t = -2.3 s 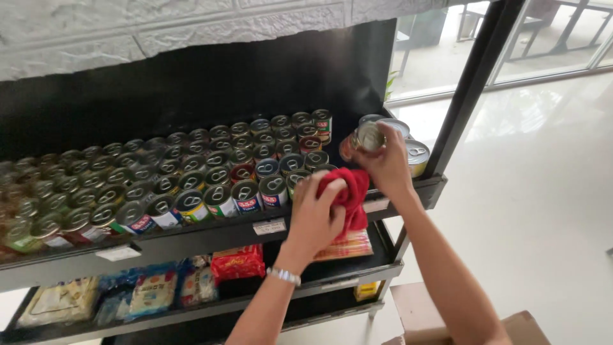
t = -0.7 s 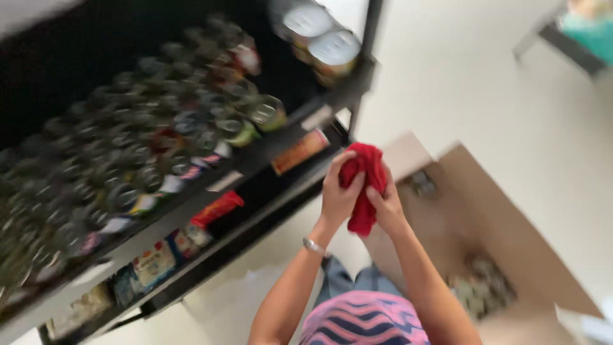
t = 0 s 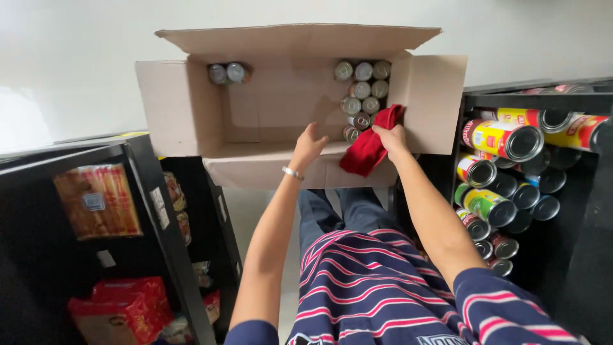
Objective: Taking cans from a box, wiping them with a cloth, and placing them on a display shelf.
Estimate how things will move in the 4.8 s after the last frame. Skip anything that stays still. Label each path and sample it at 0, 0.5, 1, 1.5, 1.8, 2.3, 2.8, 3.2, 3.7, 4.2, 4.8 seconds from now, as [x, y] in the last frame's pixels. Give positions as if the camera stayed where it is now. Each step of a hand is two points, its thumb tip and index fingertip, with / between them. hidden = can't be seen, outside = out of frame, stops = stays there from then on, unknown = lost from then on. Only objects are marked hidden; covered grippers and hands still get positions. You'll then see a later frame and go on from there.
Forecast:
red cloth: [370, 144] [381, 149] [366, 138] [302, 175] [222, 227] outside outside outside outside outside outside
red can with green stripe: [343, 71] [355, 77] [347, 94] [244, 165] [156, 280] outside outside outside outside outside outside
left hand: [326, 137]/[316, 123] [346, 95]/[340, 68] [349, 104]/[336, 87] [272, 155]/[245, 145] [209, 232]/[184, 218] outside outside outside outside outside outside
right hand: [373, 125]/[376, 123] [390, 135]/[388, 131] [385, 121]/[374, 114] [310, 166]/[304, 155] [251, 253]/[229, 222] outside outside outside [186, 317]/[164, 314] outside outside

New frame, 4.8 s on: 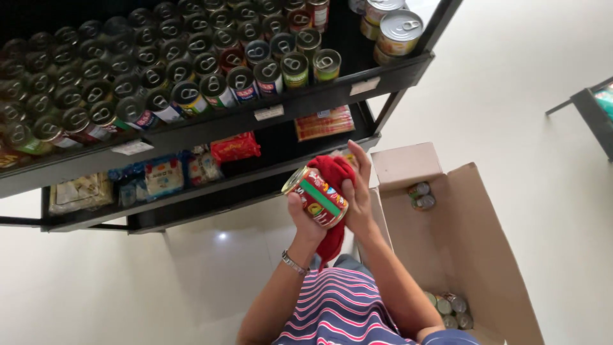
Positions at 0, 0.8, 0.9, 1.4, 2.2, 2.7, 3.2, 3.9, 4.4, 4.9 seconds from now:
red cloth: [333, 182] [288, 175] [290, 158] [294, 130] [308, 85] [345, 147] [443, 273] [427, 278] [476, 299] [434, 233]
red can with green stripe: [316, 196] [312, 190] [314, 178] [354, 60] outside [293, 34] stops
green and white can: hidden hidden hidden hidden hidden hidden hidden [425, 257] [442, 239] [439, 221]
left hand: [287, 195]/[316, 173] [301, 187]/[288, 153] [307, 174]/[291, 145] [295, 113]/[288, 106] [308, 40]/[301, 22] [352, 141]/[352, 132] [413, 248]/[411, 232] [416, 261]/[434, 249] [445, 245]/[450, 229] [456, 234]/[448, 208]
right hand: [352, 180]/[344, 155] [311, 195]/[304, 156] [316, 181]/[303, 145] [331, 70]/[363, 25] [319, 7]/outside [336, 178]/[361, 145] [450, 266]/[463, 267] [428, 285]/[439, 286] [478, 313]/[477, 294] [425, 259]/[417, 255]

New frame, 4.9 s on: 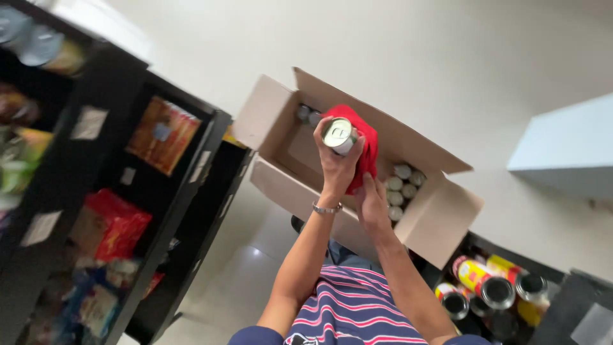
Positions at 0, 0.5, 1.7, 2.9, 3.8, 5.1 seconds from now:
red cloth: [360, 144] [278, 226] [176, 295] [69, 242] outside outside
green and white can: [339, 136] [227, 245] outside [76, 257] outside outside
left hand: [362, 140]/[330, 117] [243, 244]/[230, 217] outside [53, 260]/[82, 219] outside outside
right hand: [368, 179]/[360, 180] [271, 263]/[276, 229] [168, 251]/[146, 256] [2, 263]/outside outside outside

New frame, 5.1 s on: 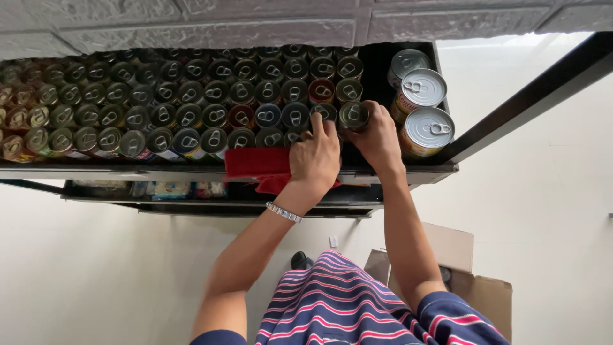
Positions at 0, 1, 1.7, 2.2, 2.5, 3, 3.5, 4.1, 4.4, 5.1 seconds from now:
red cloth: [263, 168] [393, 257] outside outside outside outside outside [396, 341] [365, 287] [346, 329]
green and white can: [353, 116] [379, 166] stops
red multicolored can with green stripe: hidden hidden hidden outside outside outside outside [376, 319] [351, 286] [374, 333]
left hand: [327, 152]/[322, 129] [443, 245]/[433, 240] outside outside outside outside outside [378, 309]/[386, 294] [352, 281]/[359, 269] outside/[378, 309]
right hand: [346, 130]/[363, 103] [429, 253]/[425, 217] outside outside outside outside outside outside/[409, 335] [372, 284]/[380, 267] [379, 286]/[372, 275]

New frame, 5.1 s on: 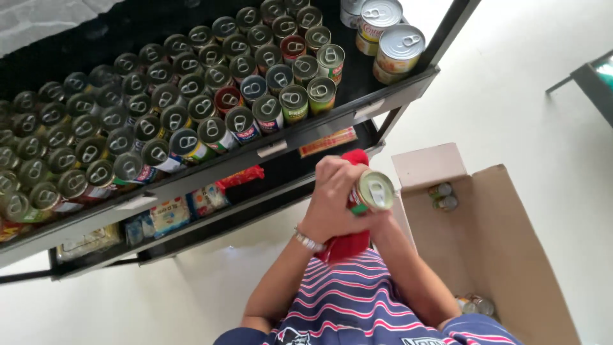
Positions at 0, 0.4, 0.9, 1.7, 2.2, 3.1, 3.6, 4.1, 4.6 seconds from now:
red cloth: [349, 225] [363, 216] [363, 160] [385, 195] [338, 118] [349, 118] [423, 233] [446, 331] [433, 329]
red multicolored can with green stripe: [370, 194] [387, 191] [362, 195] [380, 150] [368, 66] [350, 124] stops
left hand: [384, 214]/[366, 170] [394, 198]/[385, 174] [354, 190]/[348, 155] [350, 168]/[364, 143] [346, 105]/[344, 81] [357, 110]/[359, 91] [432, 197]/[432, 182] [424, 301]/[430, 285] [427, 302]/[435, 295]
right hand: [364, 175]/[354, 170] [363, 162]/[351, 168] [371, 176]/[370, 139] [395, 178]/[390, 126] [359, 79]/[383, 42] [373, 97]/[386, 52] [433, 217]/[423, 193] [458, 325]/[461, 322] [440, 326]/[450, 332]

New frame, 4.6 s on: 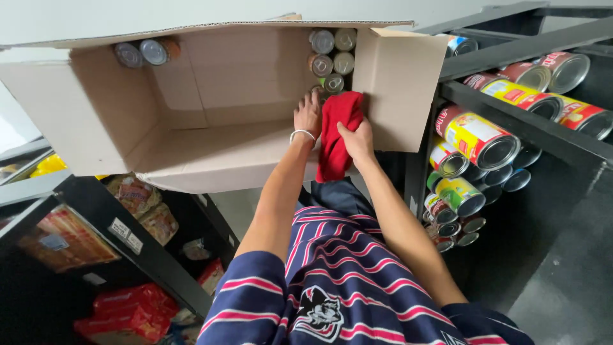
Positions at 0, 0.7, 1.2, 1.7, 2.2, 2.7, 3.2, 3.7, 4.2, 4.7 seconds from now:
red cloth: [339, 134] [296, 116] outside outside outside outside outside outside outside outside
green and white 555 can: [317, 96] [266, 140] outside outside outside outside hidden outside outside outside
left hand: [318, 110]/[314, 93] [295, 149]/[255, 116] outside outside outside outside unknown
right hand: [339, 124]/[355, 111] [316, 112]/[284, 101] outside/[23, 287] outside outside outside outside outside unknown

